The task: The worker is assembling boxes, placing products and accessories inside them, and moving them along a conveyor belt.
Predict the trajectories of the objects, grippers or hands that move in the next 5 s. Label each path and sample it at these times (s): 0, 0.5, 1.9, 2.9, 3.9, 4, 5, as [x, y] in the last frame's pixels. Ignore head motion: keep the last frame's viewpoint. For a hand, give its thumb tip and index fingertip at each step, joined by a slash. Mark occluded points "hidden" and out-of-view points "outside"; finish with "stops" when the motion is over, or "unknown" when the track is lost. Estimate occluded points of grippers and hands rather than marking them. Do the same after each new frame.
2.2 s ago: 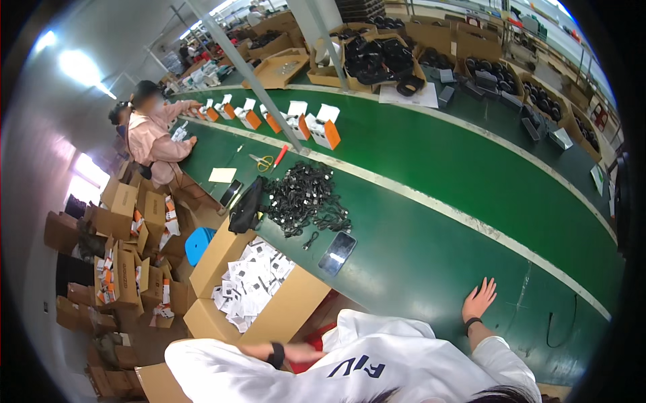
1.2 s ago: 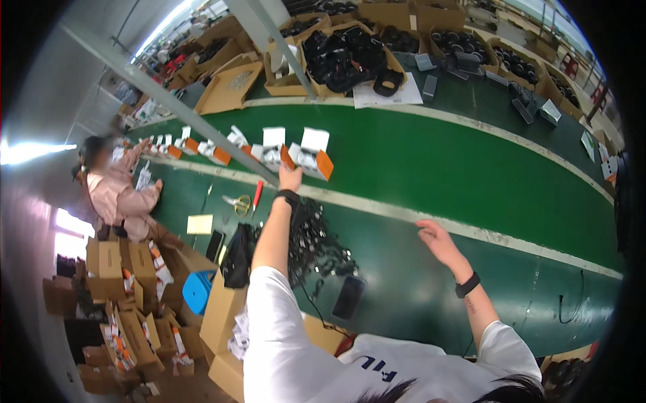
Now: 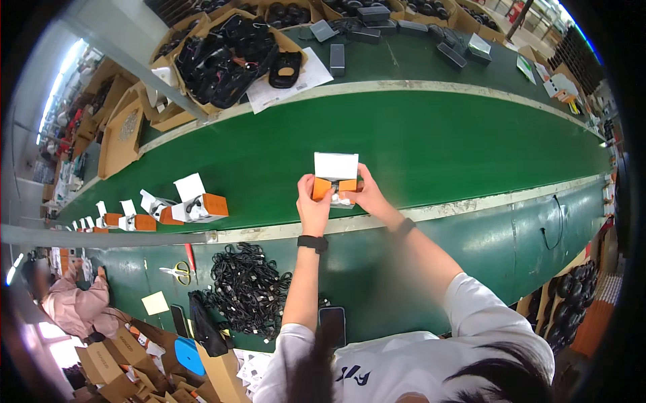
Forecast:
orange and white product box: [336, 185] [347, 190] [455, 155] [483, 154] stops
orange and white product box: [201, 207] [201, 207] [280, 189] [374, 185] [383, 193] [382, 189] [481, 141]
orange and white product box: [161, 211] [161, 211] [161, 211] [161, 211] [161, 211] [161, 211] [251, 195]
left hand: [331, 189]/[314, 174] [340, 202]/[333, 185] [299, 188]/[294, 197] [354, 182]/[347, 159] [388, 197]/[385, 178] [386, 195]/[381, 175] [274, 194]/[269, 207]
right hand: [342, 196]/[347, 168] [361, 202]/[353, 185] [457, 178]/[457, 164] [381, 193]/[375, 177] [409, 192]/[403, 173] [413, 188]/[407, 169] [368, 215]/[368, 192]

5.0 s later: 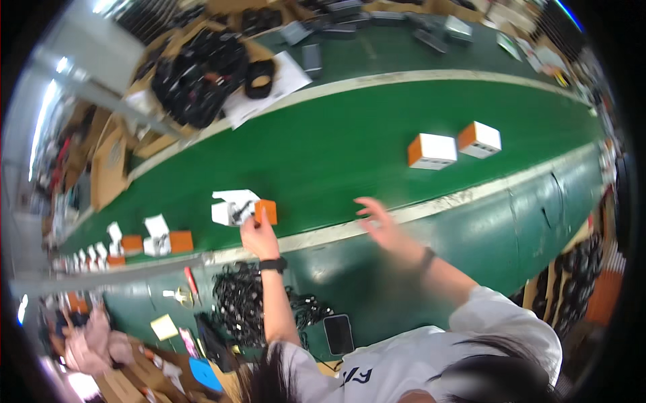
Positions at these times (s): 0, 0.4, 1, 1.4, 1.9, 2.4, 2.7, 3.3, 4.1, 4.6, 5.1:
orange and white product box: [243, 211] [339, 197] [354, 192] [366, 198] [375, 196] [384, 193] [390, 193] [400, 189] [412, 190] [420, 187] [428, 187]
left hand: [265, 210]/[262, 224] [352, 215]/[344, 204] [346, 199]/[329, 176] [361, 216]/[355, 191] [368, 216]/[372, 203] [372, 210]/[375, 200] [379, 212]/[381, 203] [388, 209]/[392, 200] [403, 212]/[410, 199] [409, 211]/[417, 202] [421, 210]/[427, 198]
right hand: [363, 223]/[361, 199] [352, 198]/[351, 183] [365, 197]/[365, 176] [378, 209]/[371, 187] [391, 209]/[383, 191] [400, 206]/[393, 192] [405, 208]/[399, 193] [413, 204]/[410, 192] [423, 209]/[420, 198] [430, 205]/[428, 198] [437, 207]/[438, 197]

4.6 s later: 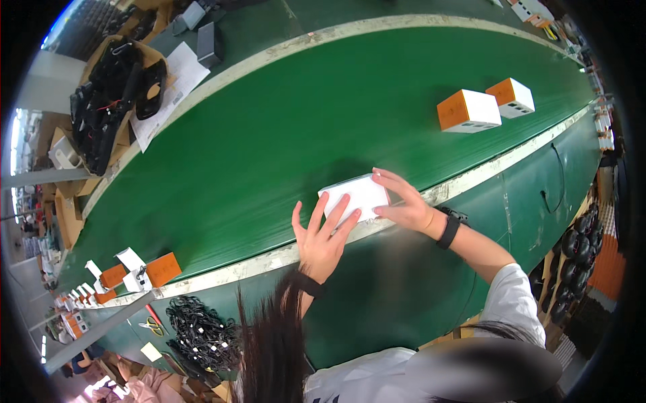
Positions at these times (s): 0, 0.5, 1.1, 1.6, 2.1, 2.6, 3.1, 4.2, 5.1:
orange and white product box: [354, 199] [367, 198] [410, 127] [447, 128] stops
orange and white product box: [150, 273] [150, 273] [150, 273] [179, 242] [272, 206] [285, 207] [296, 222] [293, 280] [317, 352]
orange and white product box: [108, 277] [108, 277] [108, 277] [108, 277] [108, 277] [108, 277] [108, 277] [108, 277] [146, 252]
left hand: [347, 227]/[356, 215] [365, 224]/[371, 210] [202, 270]/[175, 267] [181, 267]/[182, 269] [297, 238]/[293, 236] [270, 241]/[255, 224] [289, 234]/[280, 215] [331, 237]/[328, 214] [150, 257]/[157, 262]
right hand: [379, 215]/[372, 209] [389, 216]/[387, 205] [435, 142]/[432, 107] [425, 201]/[422, 182] [279, 220]/[284, 185] [292, 217]/[293, 189] [301, 218]/[299, 200] [358, 218]/[345, 189] [366, 209]/[356, 194]

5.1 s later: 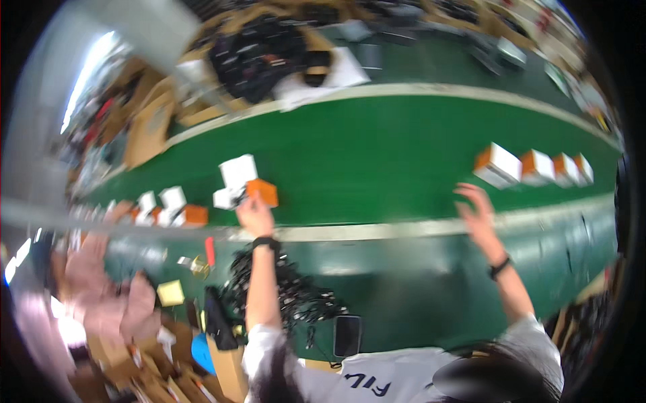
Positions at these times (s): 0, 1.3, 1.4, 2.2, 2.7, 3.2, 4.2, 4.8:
orange and white product box: [245, 191] [409, 199] [408, 200] [432, 202] [438, 204] [461, 179] [502, 164] [524, 172]
orange and white product box: [183, 213] [183, 213] [183, 213] [183, 213] [183, 213] [183, 213] [229, 209] [329, 190]
left hand: [256, 193]/[258, 202] [380, 213]/[368, 196] [384, 214]/[377, 197] [415, 218]/[416, 199] [422, 229]/[428, 212] [400, 205]/[390, 186] [253, 214]/[230, 211] [353, 197]/[349, 199]
right hand: [462, 206]/[461, 192] [406, 204]/[410, 191] [405, 204]/[409, 190] [430, 221]/[428, 201] [437, 227]/[437, 209] [463, 211]/[464, 211] [512, 176]/[514, 146] [398, 202]/[401, 177]

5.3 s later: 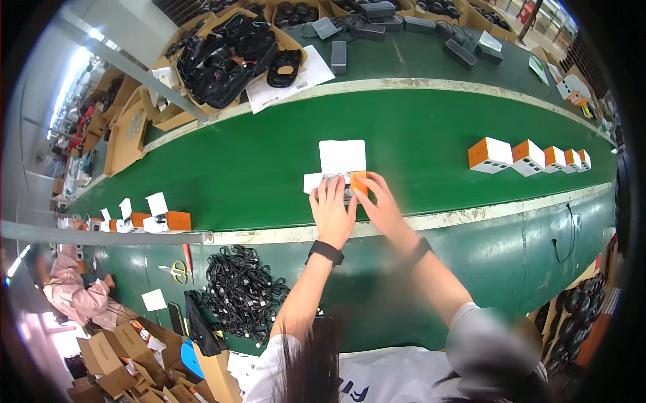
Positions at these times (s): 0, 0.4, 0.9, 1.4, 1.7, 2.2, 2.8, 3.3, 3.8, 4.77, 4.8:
orange and white product box: [342, 181] [355, 179] [357, 207] [364, 204] [367, 203] [412, 172] [449, 151] [483, 157] [508, 154] stops
orange and white product box: [166, 221] [166, 221] [166, 221] [166, 221] [166, 221] [166, 221] [180, 225] [250, 194] [336, 190] [391, 188] [392, 190]
left hand: [354, 197]/[340, 178] [326, 185]/[311, 172] [373, 183]/[365, 166] [381, 194]/[380, 173] [383, 201]/[383, 177] [324, 196]/[316, 177] [208, 221]/[203, 223] [260, 209]/[255, 215] [344, 204]/[338, 208] [373, 194]/[362, 167] [374, 198]/[366, 171]
right hand: [359, 195]/[360, 178] [369, 183]/[373, 169] [394, 182]/[388, 168] [403, 186]/[395, 166] [406, 188]/[399, 168] [440, 172]/[438, 153] [481, 172]/[485, 157] [480, 183]/[485, 160] [432, 189]/[439, 165] [394, 193]/[394, 174] [394, 192]/[393, 174]

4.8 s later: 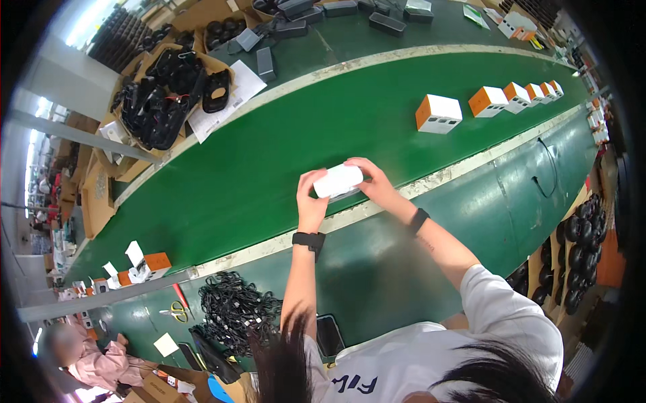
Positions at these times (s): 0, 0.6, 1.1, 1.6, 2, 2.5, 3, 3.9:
orange and white product box: [338, 182] [354, 176] [368, 167] [374, 165] [374, 165] [416, 127] [430, 127] [430, 127]
orange and white product box: [147, 266] [147, 266] [147, 266] [147, 266] [147, 266] [175, 251] [215, 208] [318, 177]
left hand: [335, 192]/[319, 168] [350, 194]/[342, 174] [361, 191]/[359, 176] [368, 196]/[369, 181] [361, 195]/[357, 176] [189, 246]/[168, 255] [220, 222]/[224, 227] [316, 207]/[293, 192]
right hand: [353, 181]/[347, 163] [371, 185]/[358, 165] [378, 177]/[371, 165] [384, 181]/[378, 166] [399, 175]/[393, 155] [450, 129]/[447, 113] [231, 119]/[221, 76] [323, 196]/[324, 183]

